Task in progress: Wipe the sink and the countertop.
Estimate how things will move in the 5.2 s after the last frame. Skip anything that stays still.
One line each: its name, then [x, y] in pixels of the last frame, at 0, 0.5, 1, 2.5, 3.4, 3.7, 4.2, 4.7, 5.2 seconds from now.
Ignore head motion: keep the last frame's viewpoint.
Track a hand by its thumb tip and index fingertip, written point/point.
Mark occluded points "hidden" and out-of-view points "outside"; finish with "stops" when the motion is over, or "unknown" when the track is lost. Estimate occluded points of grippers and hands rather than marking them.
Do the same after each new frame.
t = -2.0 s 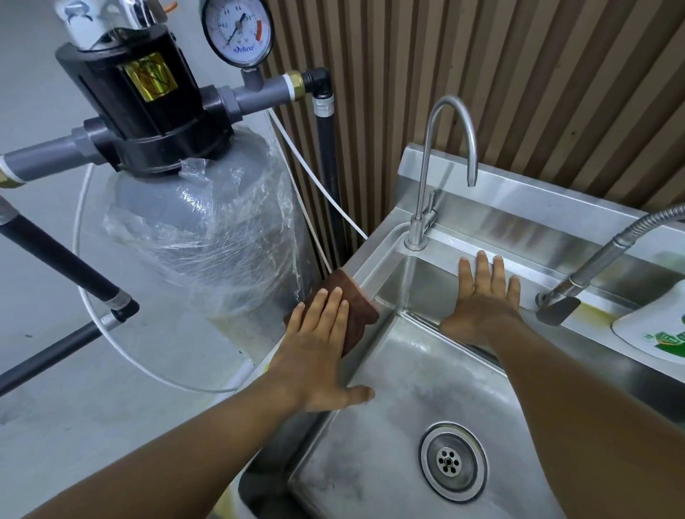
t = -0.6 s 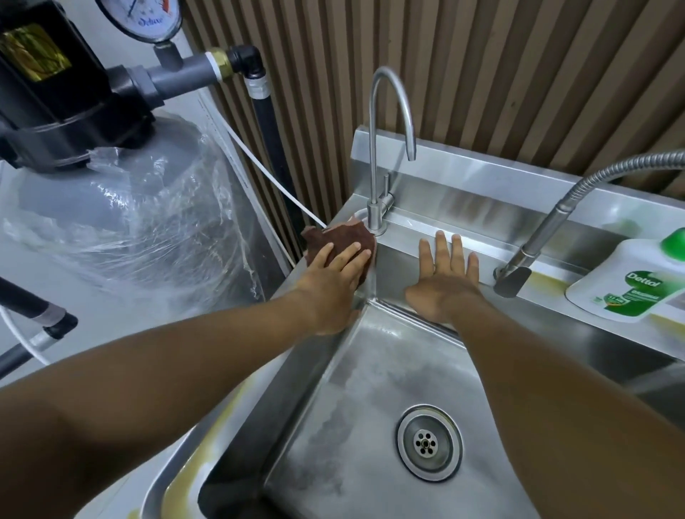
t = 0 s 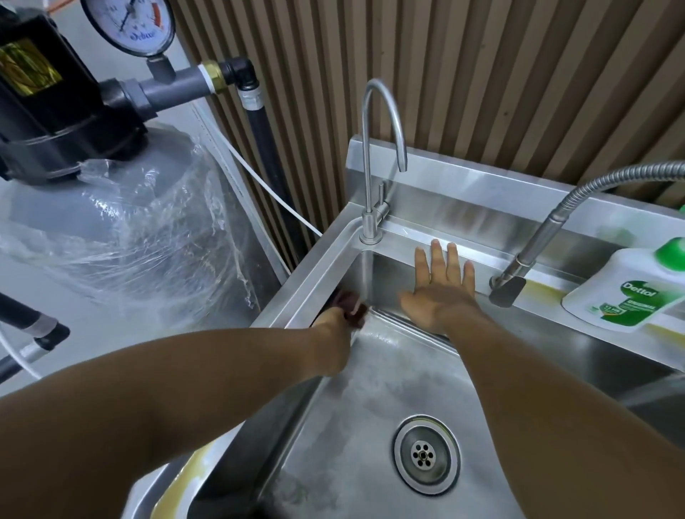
brown cleaning cloth: [346, 310] [353, 276] [304, 324] [264, 367] [264, 355] [235, 391] [196, 450] [189, 454] [154, 506]
left hand: [324, 335]/[347, 320] [340, 310]/[359, 293] [274, 389]/[290, 372] [266, 410]/[260, 355] [256, 401]/[266, 337] [230, 447]/[253, 367] [180, 499]/[226, 411] [194, 496]/[224, 420] outside/[193, 475]
right hand: [408, 290]/[418, 248] [412, 296]/[419, 250] [404, 293]/[419, 250] [402, 297]/[417, 254] [249, 445]/[271, 357] [227, 484]/[249, 387] outside/[234, 427] outside/[222, 441] outside

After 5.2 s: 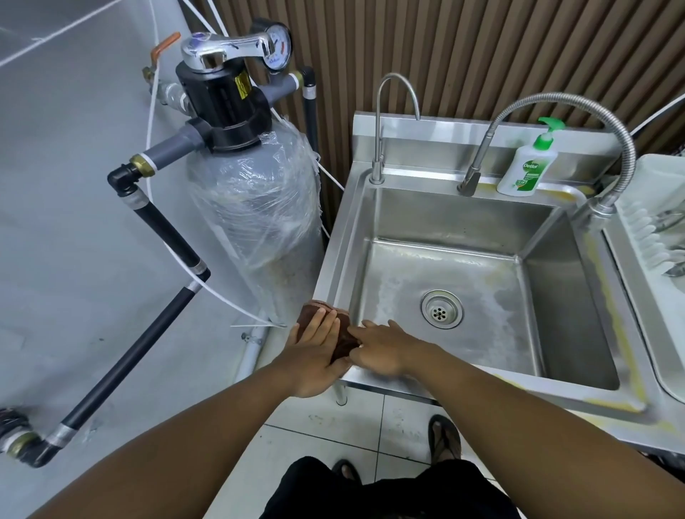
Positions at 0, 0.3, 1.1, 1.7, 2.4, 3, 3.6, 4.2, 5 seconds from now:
brown cleaning cloth: [330, 329] [331, 331] [334, 342] [336, 339] [334, 342] [350, 362] [354, 361] [339, 357] [387, 368]
left hand: [349, 355]/[337, 318] [333, 345]/[328, 312] [345, 358]/[332, 327] [356, 359]/[334, 321] [361, 395]/[332, 317] [408, 413]/[335, 342] [390, 420]/[339, 334] [371, 423]/[328, 333] [406, 411]/[371, 363]
right hand: [351, 354]/[348, 342] [347, 348]/[343, 312] [350, 369]/[349, 334] [348, 409]/[348, 335] [346, 419]/[348, 333] [392, 436]/[357, 341] [390, 439]/[368, 340] [363, 433]/[352, 339] [391, 419]/[393, 351]

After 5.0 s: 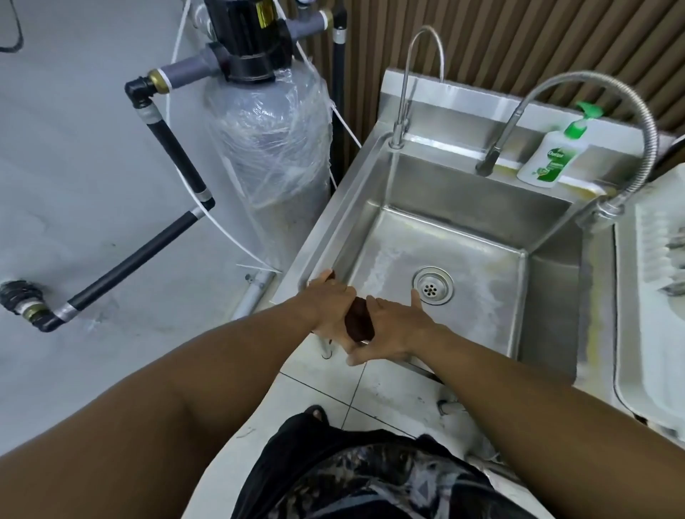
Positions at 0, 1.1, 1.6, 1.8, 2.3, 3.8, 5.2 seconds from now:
brown cleaning cloth: [355, 319] [370, 325] [365, 325] [377, 330] [375, 322] [370, 327] [436, 355]
left hand: [361, 359]/[344, 313] [374, 336]/[358, 319] [354, 339]/[357, 308] [366, 345]/[372, 308] [361, 339]/[370, 301] [355, 338]/[372, 310] [423, 370]/[441, 339]
right hand: [345, 360]/[367, 307] [356, 362]/[385, 328] [354, 376]/[382, 311] [375, 363]/[395, 315] [383, 345]/[392, 307] [437, 370]/[482, 323] [456, 395]/[491, 376]

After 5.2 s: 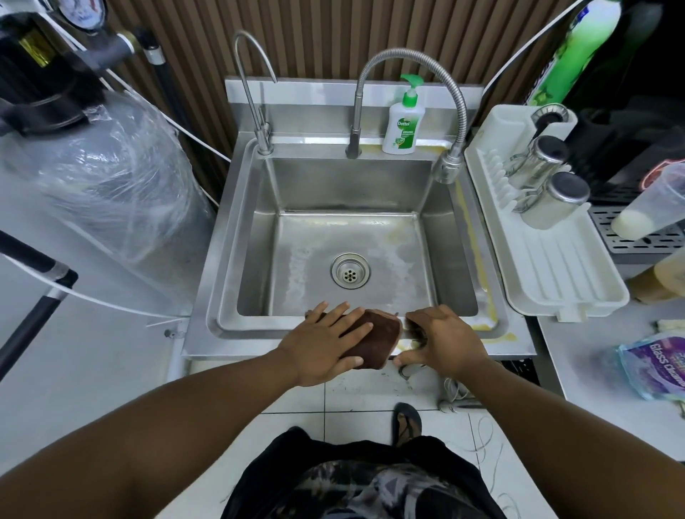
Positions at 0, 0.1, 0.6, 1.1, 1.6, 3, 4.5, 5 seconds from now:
brown cleaning cloth: [366, 337] [367, 337] [308, 337] [364, 337] [329, 339] [434, 341] [371, 336] [401, 334]
left hand: [359, 356]/[366, 320] [359, 356]/[366, 320] [297, 356]/[305, 322] [357, 358]/[364, 319] [297, 329]/[292, 295] [342, 341]/[321, 326] [322, 326]/[320, 327] [320, 324]/[316, 329]
right hand: [393, 365]/[416, 335] [393, 365]/[414, 335] [394, 364]/[416, 337] [392, 361]/[414, 335] [310, 340]/[332, 291] [417, 346]/[416, 314] [344, 351]/[368, 333] [373, 329]/[399, 307]

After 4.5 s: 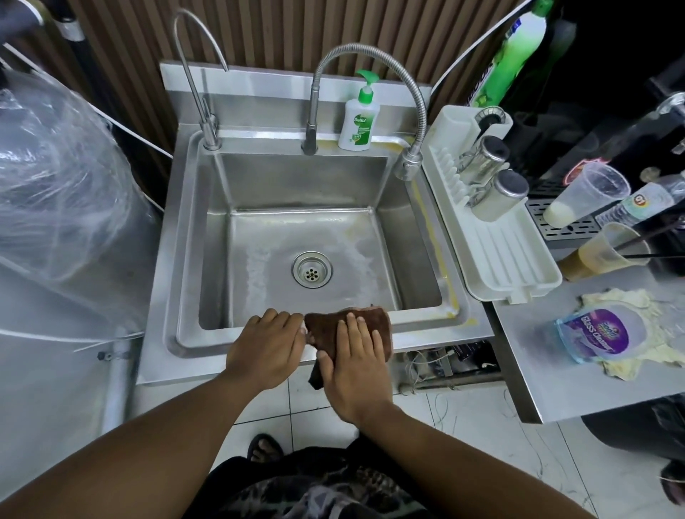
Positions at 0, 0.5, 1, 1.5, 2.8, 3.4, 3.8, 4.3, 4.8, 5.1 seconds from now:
brown cleaning cloth: [347, 337] [377, 331] [373, 337] [355, 330] [372, 328] [434, 319] [449, 322] [429, 329] [429, 325] [444, 317]
left hand: [297, 332]/[294, 333] [294, 331]/[289, 335] [295, 332]/[292, 332] [296, 329]/[292, 304] [302, 324]/[301, 301] [355, 305]/[341, 287] stops
right hand: [323, 355]/[342, 333] [352, 330]/[371, 305] [353, 345]/[356, 310] [337, 349]/[331, 314] [351, 334]/[366, 308] [409, 319]/[435, 306] [423, 315]/[459, 309] [401, 324]/[437, 320] [400, 319]/[433, 312] [416, 312]/[448, 301]

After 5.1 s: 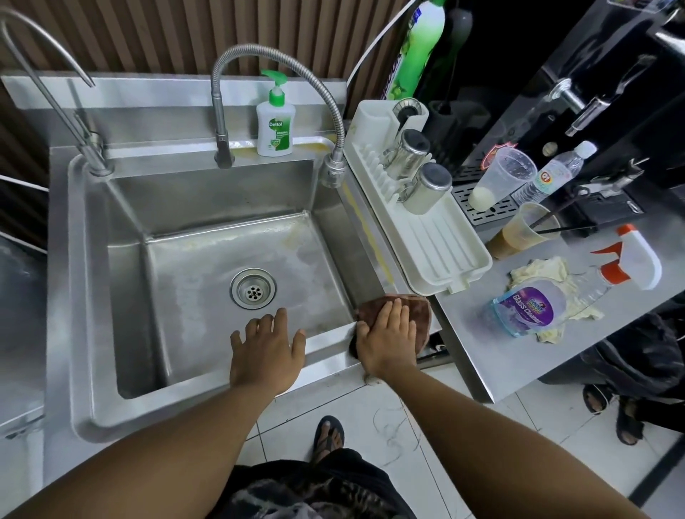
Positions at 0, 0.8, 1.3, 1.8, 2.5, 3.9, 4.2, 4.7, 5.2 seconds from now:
brown cleaning cloth: [393, 321] [390, 324] [405, 317] [405, 316] [367, 334] [253, 374] [248, 378] [325, 349] [337, 338]
left hand: [298, 331]/[280, 310] [298, 332]/[280, 311] [298, 331]/[279, 312] [298, 332]/[280, 312] [297, 332]/[278, 312] [163, 360]/[163, 339] [181, 360]/[175, 351] [200, 354]/[191, 334] [204, 350]/[190, 330]
right hand: [364, 322]/[394, 303] [361, 325]/[394, 306] [372, 319]/[412, 308] [373, 317]/[413, 302] [338, 339]/[367, 311] [201, 378]/[232, 373] [195, 401]/[219, 371] [291, 360]/[305, 348] [290, 357]/[320, 344]

